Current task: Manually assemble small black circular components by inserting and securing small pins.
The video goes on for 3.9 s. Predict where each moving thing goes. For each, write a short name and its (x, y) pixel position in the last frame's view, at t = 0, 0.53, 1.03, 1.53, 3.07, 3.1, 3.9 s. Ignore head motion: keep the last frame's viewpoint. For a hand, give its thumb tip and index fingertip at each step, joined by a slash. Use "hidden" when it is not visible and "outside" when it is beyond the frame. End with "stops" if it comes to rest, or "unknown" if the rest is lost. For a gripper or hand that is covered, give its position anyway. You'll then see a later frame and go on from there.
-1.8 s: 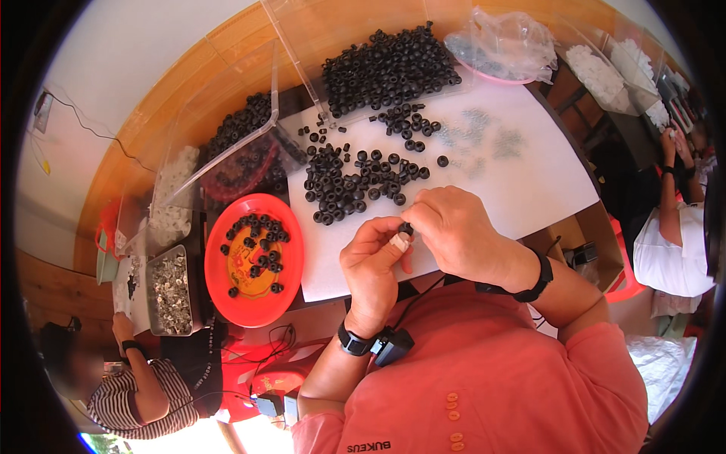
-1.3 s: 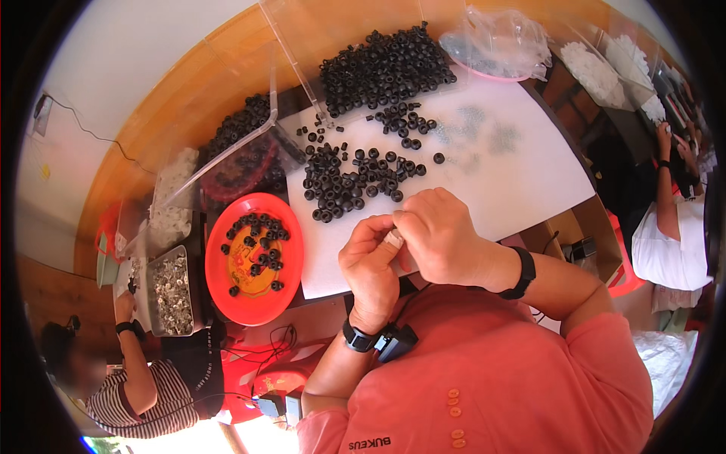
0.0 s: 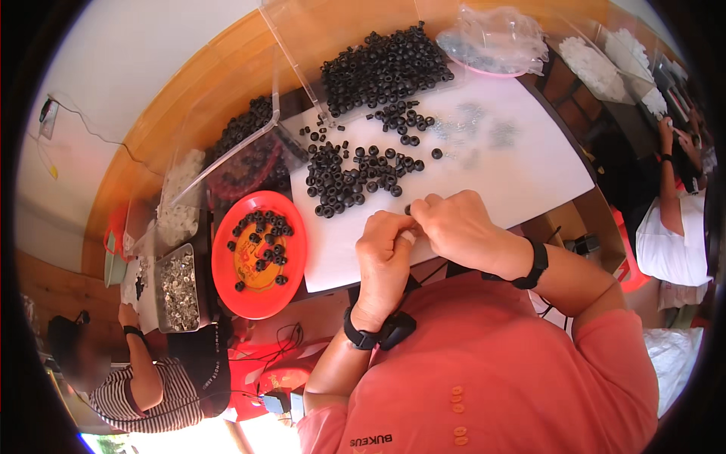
small black cylindrical pin: hidden hidden (444, 198) (444, 195) (424, 195) stops
left hand: (408, 235)/(414, 224) (398, 224)/(402, 205) (403, 231)/(407, 216) (406, 230)/(408, 213) stops
right hand: (425, 225)/(429, 219) (445, 194)/(447, 191) (454, 202)/(449, 196) (457, 202)/(450, 193) (428, 200)/(431, 194) stops

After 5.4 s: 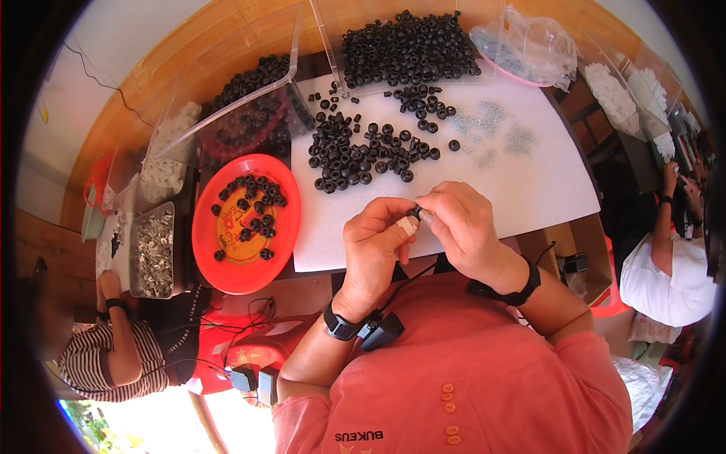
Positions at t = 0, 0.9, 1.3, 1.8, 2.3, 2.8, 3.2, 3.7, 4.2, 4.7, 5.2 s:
left hand: (410, 219)/(412, 207) (409, 214)/(414, 208) (420, 218)/(426, 219) (393, 241)/(396, 239) (391, 244)/(408, 230) (408, 234)/(414, 223) (414, 225)/(413, 221) (402, 225)/(402, 219) (411, 223)/(414, 219) (419, 219)/(415, 215) (355, 212)/(317, 167)
right hand: (430, 215)/(425, 205) (415, 225)/(422, 218) (418, 225)/(437, 214) (403, 246)/(416, 224) (412, 232)/(417, 221) (425, 231)/(422, 224) (420, 218)/(421, 210) (418, 212)/(418, 213) (421, 218)/(425, 214) (435, 208)/(438, 207) (445, 207)/(445, 205)

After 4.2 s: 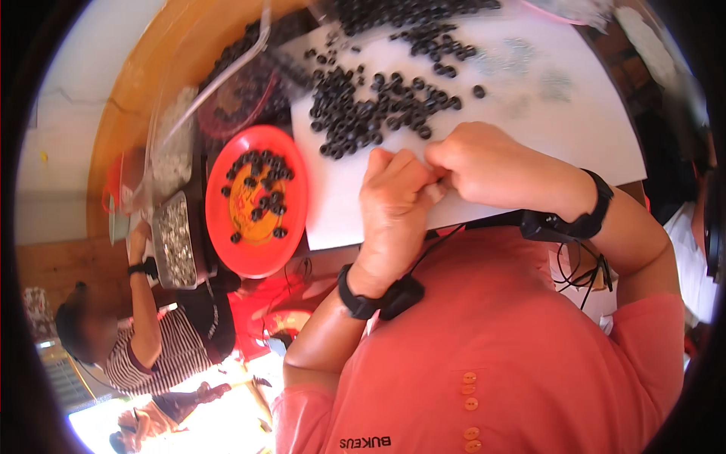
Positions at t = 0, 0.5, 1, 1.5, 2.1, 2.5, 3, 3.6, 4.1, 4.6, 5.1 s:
round black plastic bead: (428, 136) (428, 136) (428, 136) (428, 136) (453, 147) (415, 172) (404, 177) (393, 183) (401, 181) (409, 179) (438, 190)
left hand: (435, 187)/(438, 183) (444, 182)/(439, 180) (371, 180)/(319, 136) (443, 171)/(394, 110) (446, 184)/(436, 130) (385, 195)/(372, 153) (407, 197)/(413, 177) (379, 192)/(389, 177) (387, 191)/(394, 173) (393, 190)/(407, 173) (417, 202)/(439, 181)
right hand: (447, 181)/(451, 176) (462, 169)/(466, 168) (474, 168)/(474, 165) (470, 179)/(471, 175) (479, 117)/(482, 117) (470, 123)/(470, 116) (470, 121)/(464, 111) (440, 124)/(440, 119) (426, 133)/(437, 129) (427, 137)/(437, 130) (469, 129)/(469, 121)

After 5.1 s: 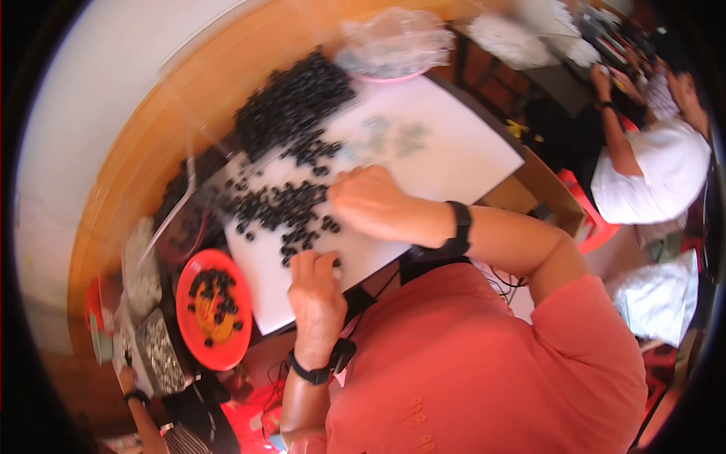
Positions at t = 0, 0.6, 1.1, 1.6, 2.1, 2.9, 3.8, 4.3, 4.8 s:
round black plastic bead: (337, 262) (327, 266) (326, 264) (323, 264) (298, 277) (299, 274) (285, 285) (295, 280) (304, 279)
left hand: (327, 277)/(335, 256) (328, 271)/(327, 255) (325, 269)/(324, 253) (321, 266)/(320, 255) (293, 282)/(297, 267) (293, 281)/(296, 267) (285, 293)/(286, 277) (292, 285)/(294, 273) (303, 285)/(302, 272)
right hand: (349, 207)/(349, 200) (362, 205)/(354, 200) (332, 253)/(313, 254) (333, 265)/(302, 257) (335, 217)/(325, 218) (306, 411)/(287, 411) (306, 249)/(300, 243) (332, 231)/(330, 228) (376, 225)/(374, 222)

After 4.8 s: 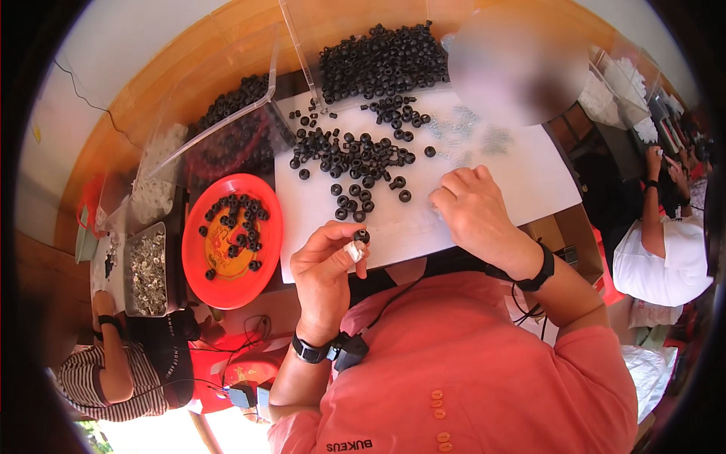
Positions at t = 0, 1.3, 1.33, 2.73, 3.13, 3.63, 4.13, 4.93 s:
round black plastic bead: (362, 236) (404, 222) (404, 223) (403, 223) (404, 224) (402, 231) (403, 228) hidden
left hand: (358, 242)/(361, 228) (400, 228)/(403, 213) (400, 228)/(403, 213) (400, 228)/(401, 216) (401, 231)/(400, 219) (400, 232)/(400, 220) (398, 229)/(399, 219) (415, 238)/(416, 227)
right hand: (445, 208)/(444, 205) (418, 216)/(419, 207) (418, 216)/(419, 208) (413, 218)/(410, 213) (422, 218)/(413, 212) (414, 234)/(415, 227) (405, 236)/(409, 225) (415, 237)/(434, 221)

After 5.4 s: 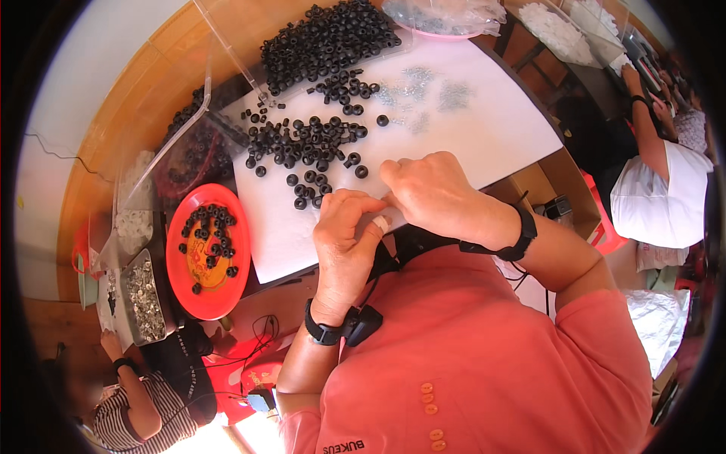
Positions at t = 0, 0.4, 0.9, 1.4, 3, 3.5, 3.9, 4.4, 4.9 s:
round black plastic bead: hidden hidden hidden hidden hidden (347, 189) (360, 213) (367, 216) (368, 219)
left hand: (379, 224)/(381, 210) (394, 289)/(392, 279) (387, 250)/(385, 233) (394, 263)/(389, 252) (400, 292)/(391, 292) (350, 193)/(349, 181) (350, 211)/(342, 195) (358, 220)/(352, 193) (356, 222)/(351, 193)
right hand: (391, 197)/(401, 184) (393, 195)/(401, 182) (390, 174)/(392, 169) (389, 179)/(397, 170) (392, 178)/(400, 170) (396, 179)/(396, 168) (389, 213)/(392, 197) (377, 228)/(376, 210) (372, 228)/(370, 210)

